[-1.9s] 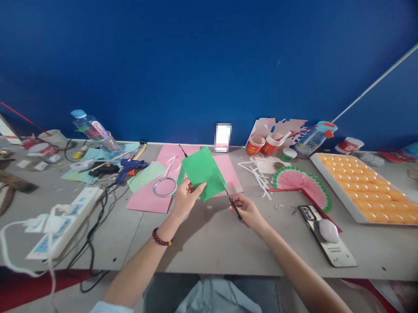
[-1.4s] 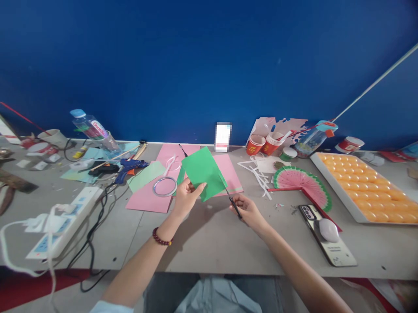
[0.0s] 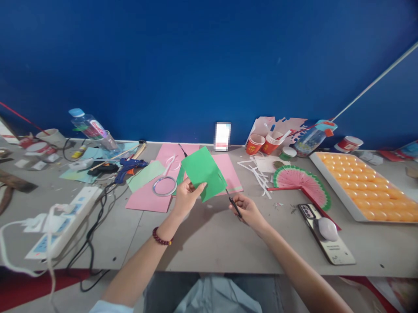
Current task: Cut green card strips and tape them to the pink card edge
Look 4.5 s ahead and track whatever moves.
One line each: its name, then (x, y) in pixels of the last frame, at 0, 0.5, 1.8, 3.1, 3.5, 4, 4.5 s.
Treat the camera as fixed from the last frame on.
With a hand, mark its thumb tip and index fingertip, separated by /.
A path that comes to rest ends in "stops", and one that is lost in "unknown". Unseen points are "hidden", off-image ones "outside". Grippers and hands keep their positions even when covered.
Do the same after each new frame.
green card sheet: (204, 173) (205, 174) (212, 181) (212, 182) (212, 182) (210, 184) (211, 186)
left hand: (206, 184)/(200, 185) (209, 185)/(203, 184) (214, 192)/(209, 190) (215, 192)/(209, 190) (214, 192)/(210, 190) (208, 184)/(201, 194) (210, 186)/(196, 196)

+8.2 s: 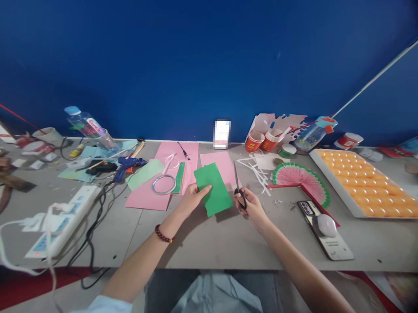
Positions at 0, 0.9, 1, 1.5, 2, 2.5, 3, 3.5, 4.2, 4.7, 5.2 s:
green card sheet: (213, 189) (169, 164) (167, 162) (167, 158) stops
black-handled scissors: (239, 190) (245, 187) (245, 187) (250, 187) stops
thin green card strip: hidden (214, 178) (214, 178) (214, 178) (214, 178) (214, 178) (213, 177) (220, 169) stops
white tape roll: (164, 183) (164, 183) (164, 183) (164, 183) (163, 183) (161, 183) (162, 185) (180, 181) (220, 184) (225, 190) (224, 191)
left hand: (213, 187)/(212, 189) (168, 164)/(167, 167) (167, 163)/(168, 165) (181, 170)/(181, 169) (173, 175)/(171, 176) (172, 190)/(169, 189) (162, 192)/(168, 195) (184, 188)/(184, 185) (214, 197)/(214, 195) (216, 198)/(221, 197) (212, 195)/(218, 189)
right hand: (236, 193)/(239, 198) (238, 190)/(244, 193) (241, 190)/(247, 191) (248, 190)/(253, 192) (250, 189)/(253, 189) (227, 192)/(224, 190) (219, 182)/(218, 182) (230, 172)/(225, 172) (228, 190)/(230, 175) (236, 187)/(239, 181) (233, 192)/(232, 189)

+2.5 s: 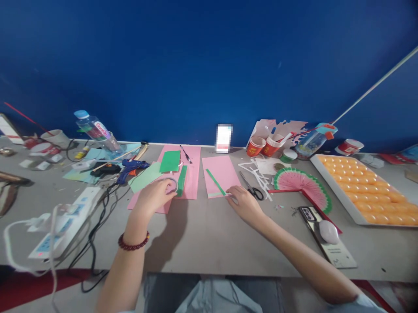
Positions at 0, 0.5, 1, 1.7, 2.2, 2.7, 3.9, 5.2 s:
thin green card strip: (216, 182) (215, 181) (221, 173) stops
white tape roll: (167, 186) (167, 187) (187, 183) (223, 188) (227, 193) (226, 195) (227, 197) (229, 200)
left hand: (174, 193)/(172, 192) (164, 195)/(169, 197) (186, 191)/(187, 188) (216, 200)/(216, 199) (218, 202)/(223, 201) (214, 198)/(219, 193) (211, 195)/(213, 186) (212, 194)/(210, 193)
right hand: (229, 196)/(225, 194) (220, 186)/(219, 185) (231, 176)/(226, 176) (229, 194)/(231, 179) (238, 192)/(240, 185) (235, 196)/(233, 193) (230, 199)/(228, 198) (228, 201)/(224, 197)

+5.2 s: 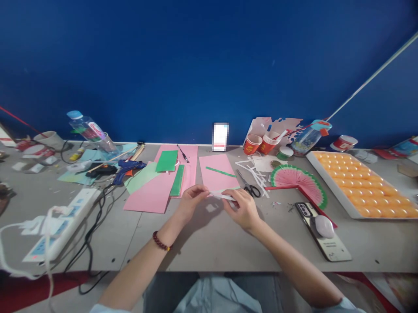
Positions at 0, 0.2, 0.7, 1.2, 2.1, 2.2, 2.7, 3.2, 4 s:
white tape roll: (224, 197) (227, 197) (229, 206) (242, 205) (243, 199) (242, 200) stops
left hand: (209, 193)/(207, 192) (208, 191)/(204, 190) (210, 192)/(206, 184) (209, 190)/(209, 187) (205, 197)/(208, 195) stops

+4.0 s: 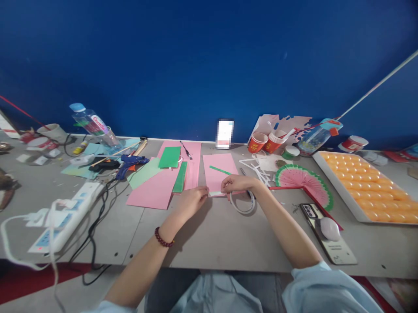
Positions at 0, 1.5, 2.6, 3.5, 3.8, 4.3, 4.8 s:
left hand: (205, 196)/(211, 196) (205, 195)/(210, 196) (207, 195)/(211, 195) (207, 196)/(211, 196) (210, 192)/(210, 195) (211, 188)/(210, 187) (210, 196)/(211, 189)

